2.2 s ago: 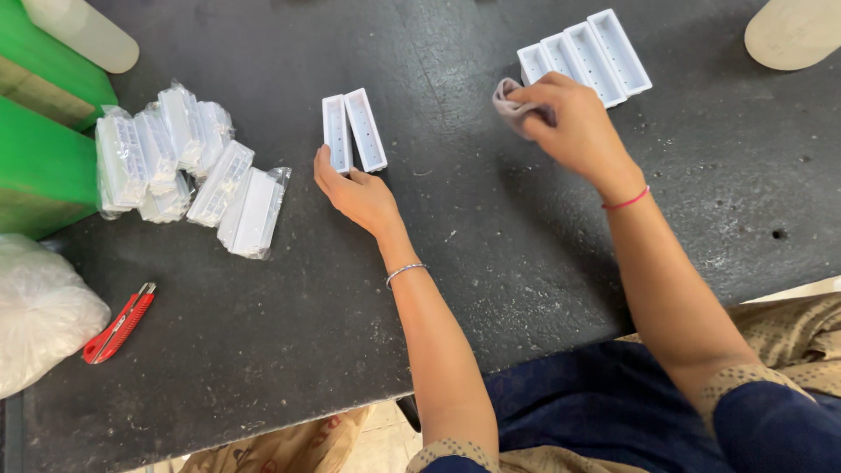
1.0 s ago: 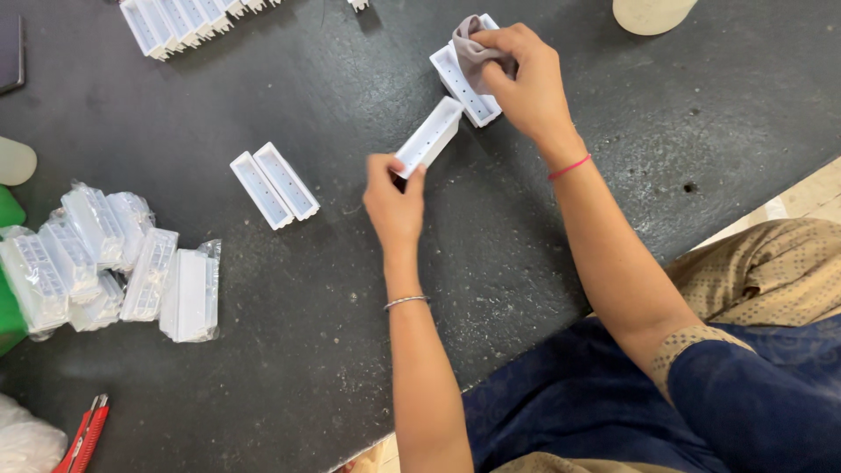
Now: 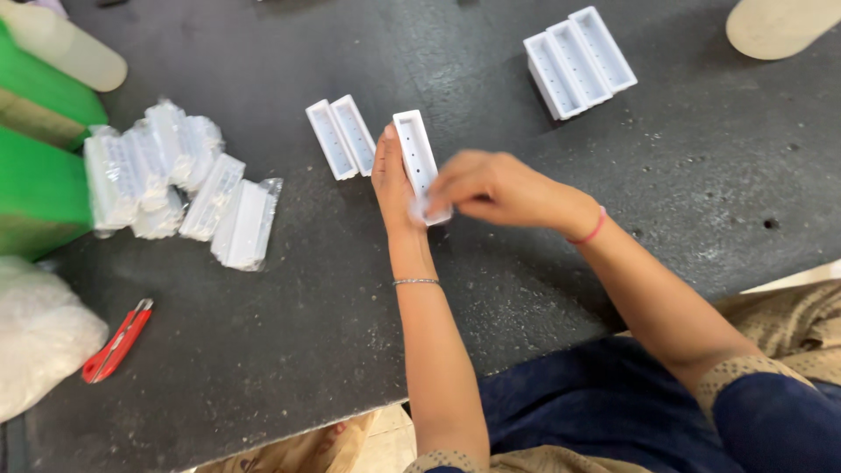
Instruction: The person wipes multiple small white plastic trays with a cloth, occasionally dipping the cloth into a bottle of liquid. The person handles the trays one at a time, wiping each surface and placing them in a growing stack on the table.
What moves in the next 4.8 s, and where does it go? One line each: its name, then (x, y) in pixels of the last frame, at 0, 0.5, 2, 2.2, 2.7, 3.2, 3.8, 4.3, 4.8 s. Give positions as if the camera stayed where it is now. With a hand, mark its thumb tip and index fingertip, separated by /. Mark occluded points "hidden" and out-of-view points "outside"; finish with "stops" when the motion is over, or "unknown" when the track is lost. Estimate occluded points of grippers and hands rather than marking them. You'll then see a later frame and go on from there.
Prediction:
grey wiping cloth: (426, 209) (476, 117) (450, 146) (445, 251) (495, 97) (482, 102) (475, 192) (496, 135) (636, 23)
small white plastic tray: (419, 164) (410, 166) (442, 179) (423, 175) (431, 161) (460, 168) (410, 142) (387, 119) (389, 123)
left hand: (389, 131)/(410, 124) (386, 134)/(409, 116) (418, 133)/(434, 100) (397, 137)/(406, 105) (406, 143)/(429, 131) (424, 141)/(443, 121) (378, 142)/(353, 116) (403, 155)/(399, 126) (417, 147)/(399, 127)
right hand: (462, 207)/(435, 211) (495, 129)/(475, 109) (470, 167)/(448, 152) (472, 242)/(442, 244) (512, 109)/(498, 87) (503, 114)/(487, 92) (494, 190)/(472, 185) (520, 140)/(496, 128) (650, 26)/(650, 5)

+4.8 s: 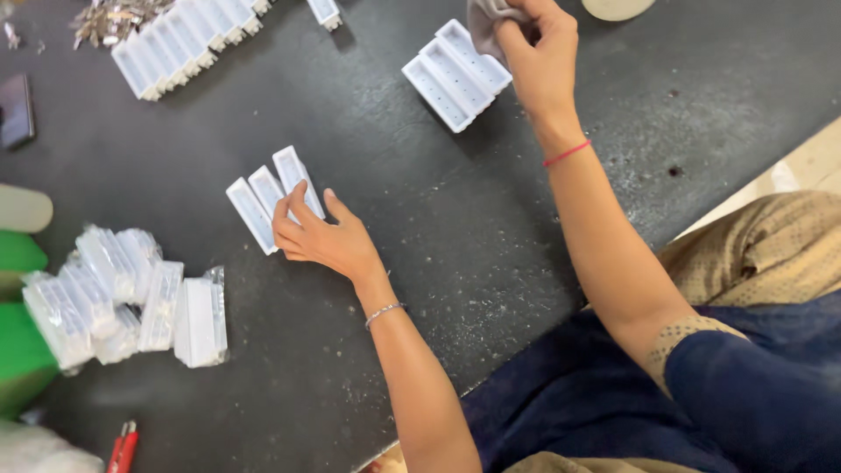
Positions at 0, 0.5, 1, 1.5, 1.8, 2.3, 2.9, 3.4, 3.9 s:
grey wiping cloth: (489, 22) (483, 19) (465, 36) (396, 116) (364, 134) (357, 154) (395, 244) (365, 155) (410, 211)
small white plastic tray: (436, 95) (442, 95) (414, 154) (372, 195) (373, 194) (390, 193) (385, 188) (390, 186) (356, 191)
left hand: (334, 195)/(309, 183) (476, 145)/(448, 124) (407, 183)/(369, 166) (335, 172)/(353, 160) (339, 165)/(362, 156) (356, 156)/(374, 148) (353, 152)/(373, 146) (358, 149)/(370, 136) (317, 169)/(354, 147)
right hand: (502, 21)/(495, 3) (496, 24)/(487, 2) (478, 43)/(468, 21) (410, 111)/(394, 100) (384, 147)/(371, 129) (386, 167)/(365, 161) (426, 233)/(403, 240) (397, 165)/(379, 163) (430, 203)/(414, 202)

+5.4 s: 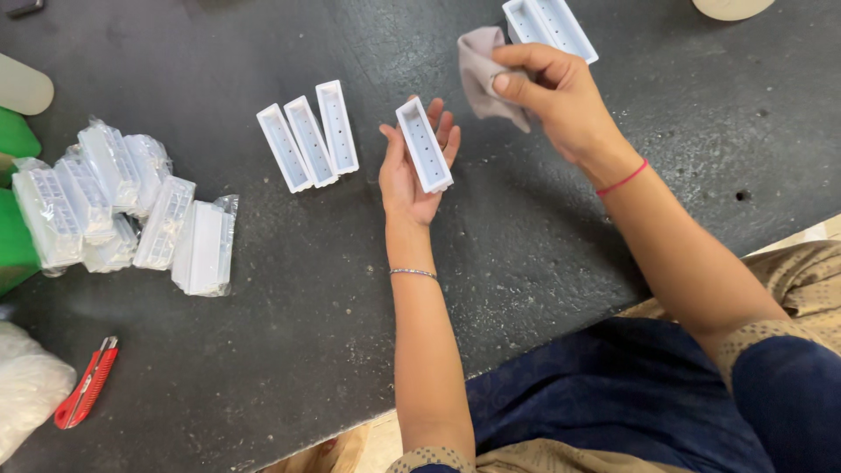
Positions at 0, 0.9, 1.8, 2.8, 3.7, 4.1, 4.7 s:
grey wiping cloth: (488, 76) (458, 84) (488, 70) (477, 89) (470, 95) (474, 97) (482, 83)
small white plastic tray: (423, 146) (464, 145) (444, 116) (401, 169) (419, 158) (432, 159) (393, 109)
left hand: (380, 127)/(417, 101) (448, 122)/(423, 85) (449, 128)/(434, 94) (346, 144)/(382, 105) (381, 138)/(405, 121) (433, 116)/(375, 103) (406, 142)/(389, 128)
right hand: (499, 85)/(490, 64) (476, 112)/(467, 88) (499, 95)/(493, 67) (494, 108)/(480, 87) (488, 115)/(475, 100) (490, 110)/(476, 95) (498, 96)/(487, 82)

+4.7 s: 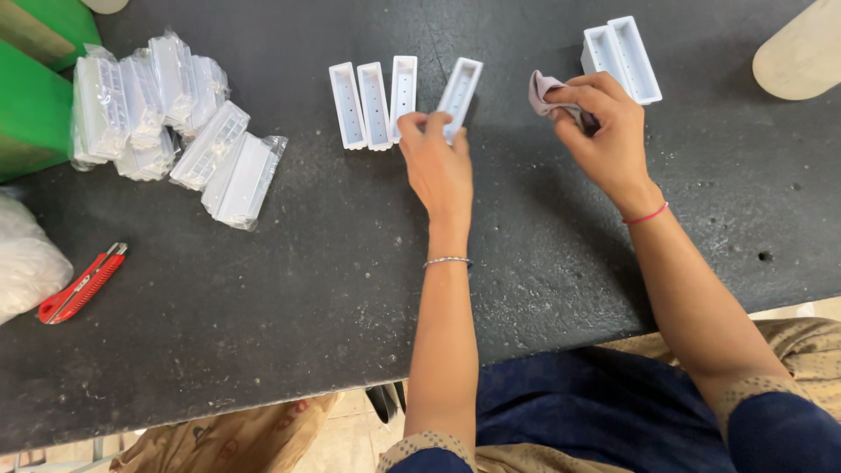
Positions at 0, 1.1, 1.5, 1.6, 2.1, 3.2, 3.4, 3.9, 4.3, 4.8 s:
grey wiping cloth: (548, 96) (711, 42) (697, 39) (686, 41) (673, 54) (599, 72) (549, 99) (486, 191) (545, 117) (534, 107)
small white plastic tray: (457, 99) (403, 100) stops
small white plastic tray: (605, 56) (605, 56) (548, 132) (529, 128) (471, 93) (493, 153) (494, 160) (483, 153) (475, 150) (504, 163)
left hand: (457, 134)/(445, 117) (601, 152)/(600, 104) (525, 155)/(501, 148) (503, 137)/(482, 138) (454, 121)/(474, 125) (463, 116)/(461, 103) (471, 114)/(489, 114) (460, 109)/(479, 105) (455, 111)/(476, 100) (482, 119)/(515, 100)
right hand: (559, 112)/(553, 95) (711, 50)/(723, 35) (696, 53)/(708, 36) (686, 56)/(697, 40) (676, 59)/(685, 44) (601, 88)/(603, 70) (558, 116)/(557, 96) (521, 201)/(503, 196) (557, 137)/(548, 116) (540, 133)/(536, 104)

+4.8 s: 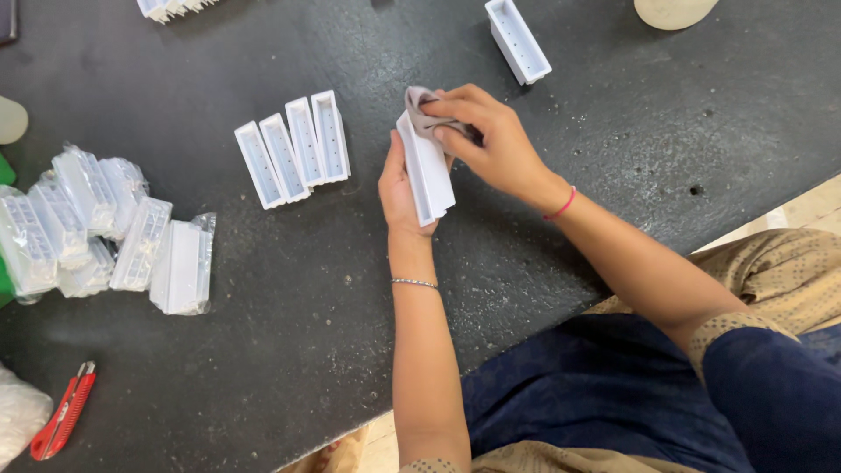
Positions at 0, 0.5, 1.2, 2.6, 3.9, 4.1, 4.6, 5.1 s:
grey wiping cloth: (427, 112) (444, 234) (463, 95) (422, 114) (506, 43) outside outside (563, 2)
small white plastic tray: (426, 168) (396, 166) (395, 166) (431, 147) (355, 117) (352, 129) stops
small white plastic tray: (518, 41) (518, 41) (518, 41) (518, 41) (518, 41) (518, 41) (518, 41) (482, 128)
left hand: (390, 134)/(417, 104) (353, 140)/(368, 104) (343, 155)/(397, 122) (406, 135)/(392, 105) (382, 147)/(379, 129) (391, 144)/(373, 124) (543, 105)/(515, 76) (453, 158)/(430, 148)
right hand: (442, 134)/(427, 109) (473, 226)/(452, 227) (471, 100)/(460, 78) (438, 143)/(426, 115) (518, 51)/(515, 30) outside outside (567, 13)/outside

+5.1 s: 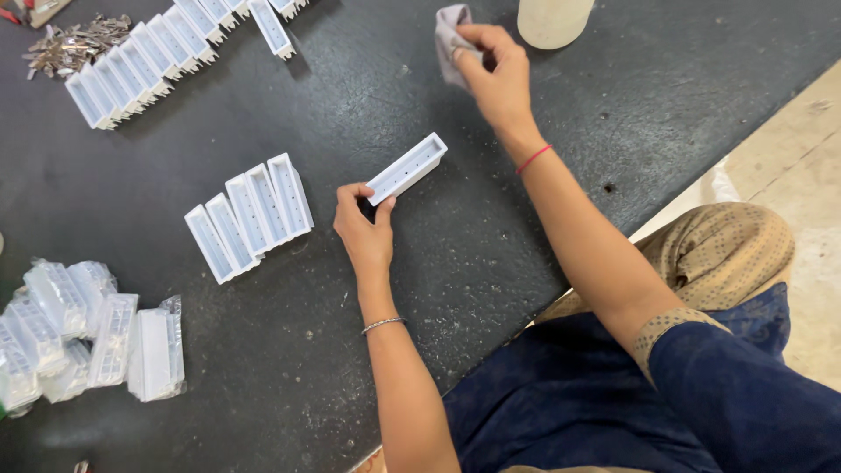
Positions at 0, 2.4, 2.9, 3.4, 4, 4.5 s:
grey wiping cloth: (453, 43) hidden hidden outside (405, 101) (349, 144)
small white plastic tray: (406, 168) (372, 162) (373, 163) (370, 175) (368, 188) (379, 199)
translucent plastic bottle: (555, 18) hidden hidden (487, 12) stops
left hand: (391, 197)/(367, 193) (347, 178)/(325, 164) (354, 178)/(323, 161) (351, 178)/(319, 160) (338, 170)/(355, 154) (342, 170)/(353, 151)

